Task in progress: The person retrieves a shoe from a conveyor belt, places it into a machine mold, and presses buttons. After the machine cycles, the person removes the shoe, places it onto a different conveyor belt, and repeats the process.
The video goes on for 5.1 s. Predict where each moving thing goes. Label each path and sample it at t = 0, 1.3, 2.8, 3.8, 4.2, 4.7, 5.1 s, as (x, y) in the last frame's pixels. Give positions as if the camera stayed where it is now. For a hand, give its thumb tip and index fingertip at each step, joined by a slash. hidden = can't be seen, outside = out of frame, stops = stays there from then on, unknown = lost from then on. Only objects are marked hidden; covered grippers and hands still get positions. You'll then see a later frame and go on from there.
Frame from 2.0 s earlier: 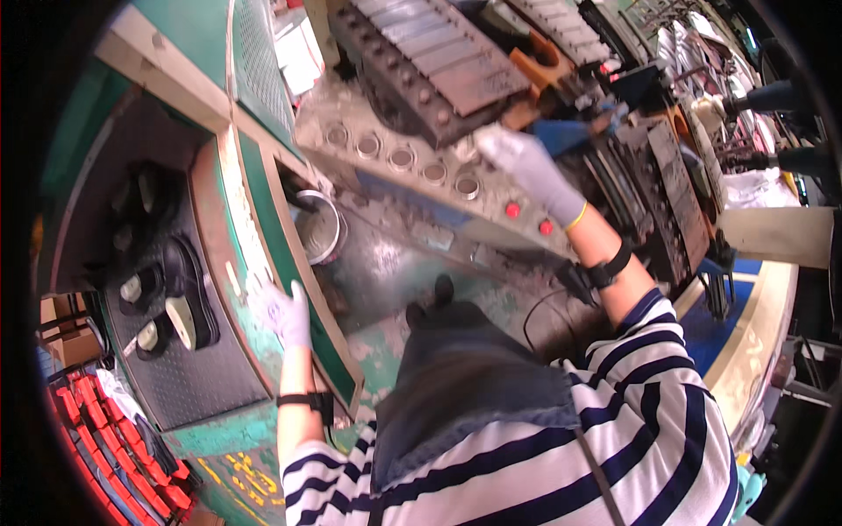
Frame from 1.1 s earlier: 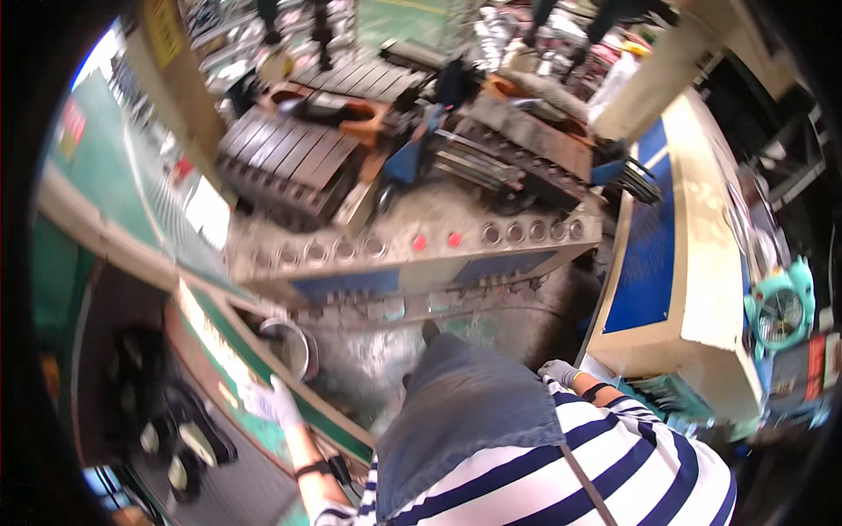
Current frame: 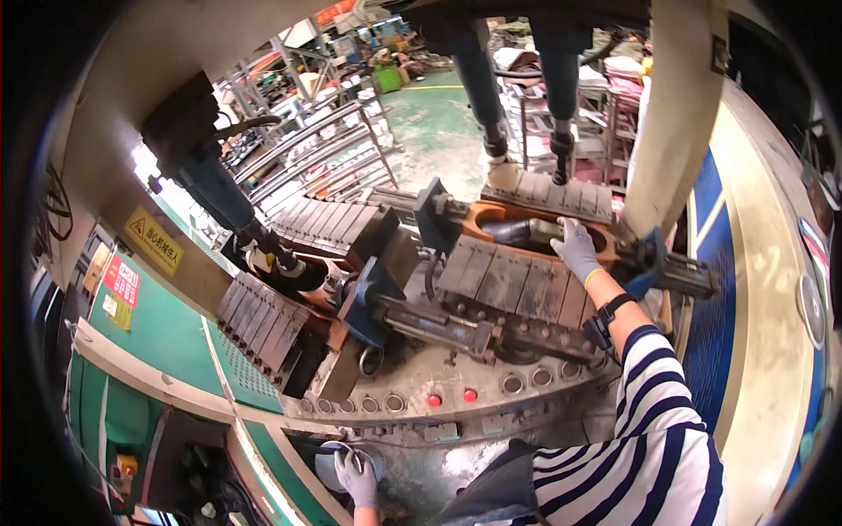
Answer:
black shoe on a pale last: (526, 234) (537, 206) hidden hidden hidden hidden hidden
left hand: (366, 463)/(352, 453) (494, 368)/(474, 323) outside outside (700, 506)/(696, 499) outside outside
right hand: (557, 242)/(565, 220) (572, 227)/(578, 186) outside outside unknown

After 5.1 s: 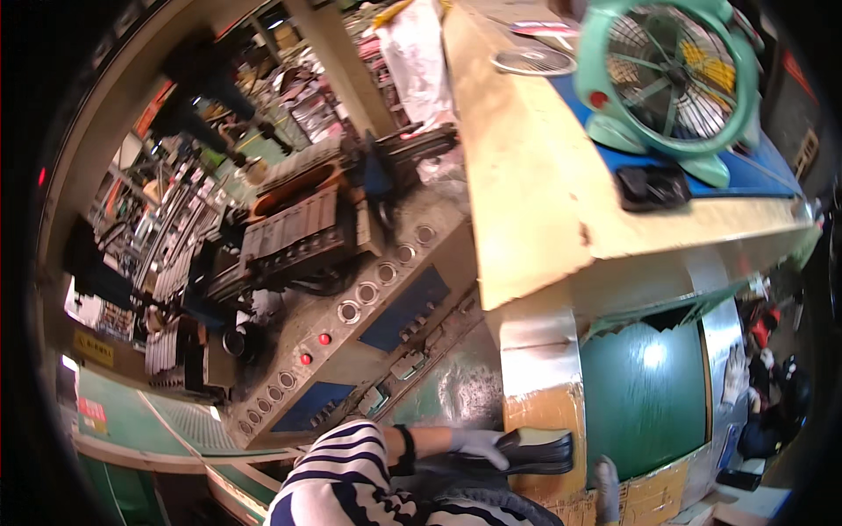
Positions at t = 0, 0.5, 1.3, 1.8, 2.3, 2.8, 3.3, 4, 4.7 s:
black shoe on a pale last: (526, 451) (393, 400) (315, 172) (313, 192) (314, 194) (312, 196) (312, 196) (286, 191) hidden
left hand: (509, 468)/(523, 455) (322, 407)/(315, 378) (292, 397)/(288, 388) (328, 428)/(324, 421) (349, 423)/(349, 420) (368, 425)/(369, 423) (351, 408)/(351, 405) (293, 522)/outside (296, 519)/outside
right hand: (603, 469)/(601, 461) (417, 392)/(407, 388) (320, 163)/(327, 156) (324, 183)/(324, 167) (333, 187)/(328, 171) (331, 192)/(327, 176) (331, 192)/(327, 174) (392, 352)/(388, 352) (442, 379)/(455, 381)

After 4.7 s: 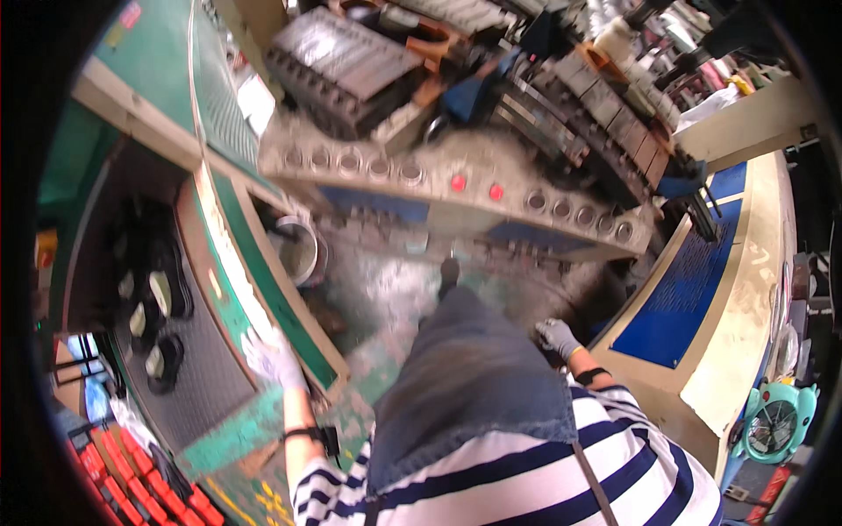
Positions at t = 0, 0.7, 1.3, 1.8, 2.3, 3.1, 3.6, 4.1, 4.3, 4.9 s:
black shoe on a pale last: outside outside (376, 10) (378, 5) (238, 91) (170, 403) hidden hidden hidden hidden
left hand: (273, 331)/(247, 329) (259, 286)/(223, 283) (264, 290)/(227, 286) (264, 287)/(227, 285) (253, 247)/(256, 226) (171, 410)/(175, 395) (150, 358)/(159, 342) (545, 434)/(534, 426) (591, 448)/(590, 445) (638, 414)/(640, 398)
right hand: (533, 328)/(535, 337) (407, 35)/(414, 25) (392, 43)/(411, 23) (395, 30)/(414, 10) (314, 100)/(316, 54) (341, 372)/(349, 362) (489, 444)/(490, 446) (491, 500)/(488, 514) stops

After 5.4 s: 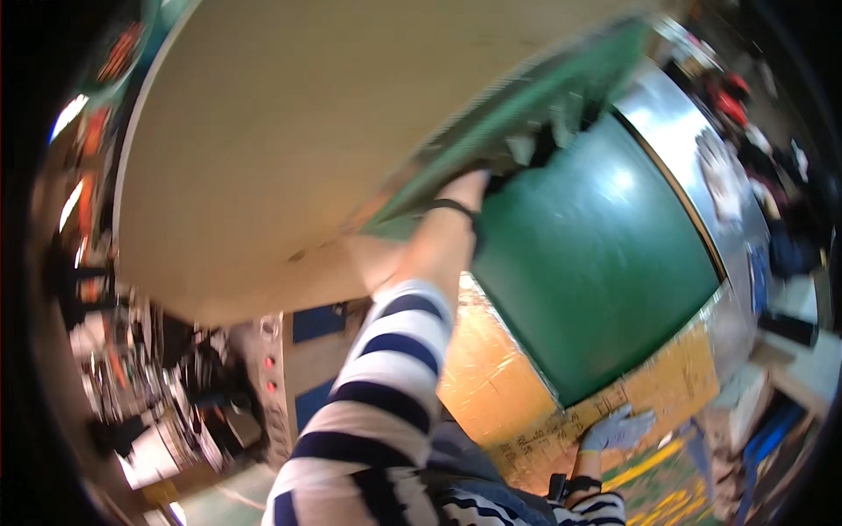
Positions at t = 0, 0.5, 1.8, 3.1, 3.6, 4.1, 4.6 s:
black shoe on a pale last: hidden (501, 345) (187, 431) (199, 422) (193, 426) (186, 429) (186, 429)
left hand: (529, 160)/(504, 144) (515, 352)/(517, 322) outside stops
right hand: (633, 404)/(655, 411) (649, 389)/(671, 390) (181, 422)/(182, 416) (205, 414)/(196, 408) (248, 442)/(252, 436) (350, 346)/(358, 335) (352, 371)/(364, 365)

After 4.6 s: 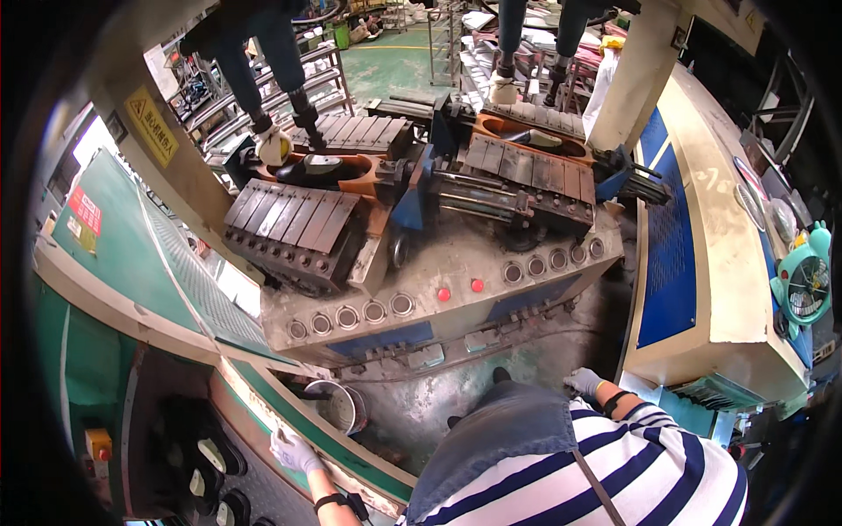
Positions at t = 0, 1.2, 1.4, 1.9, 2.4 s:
black shoe on a pale last: (533, 137) (518, 135) (526, 134) (545, 114) (412, 372)
left hand: (287, 433)/(279, 429) (428, 457)/(425, 462) (450, 415)/(441, 416) (541, 246)/(534, 236) (427, 371)/(439, 336)
right hand: (565, 383)/(568, 388) (531, 155)/(531, 137) (535, 153)/(536, 135) (570, 131)/(571, 107) (487, 358)/(480, 304)

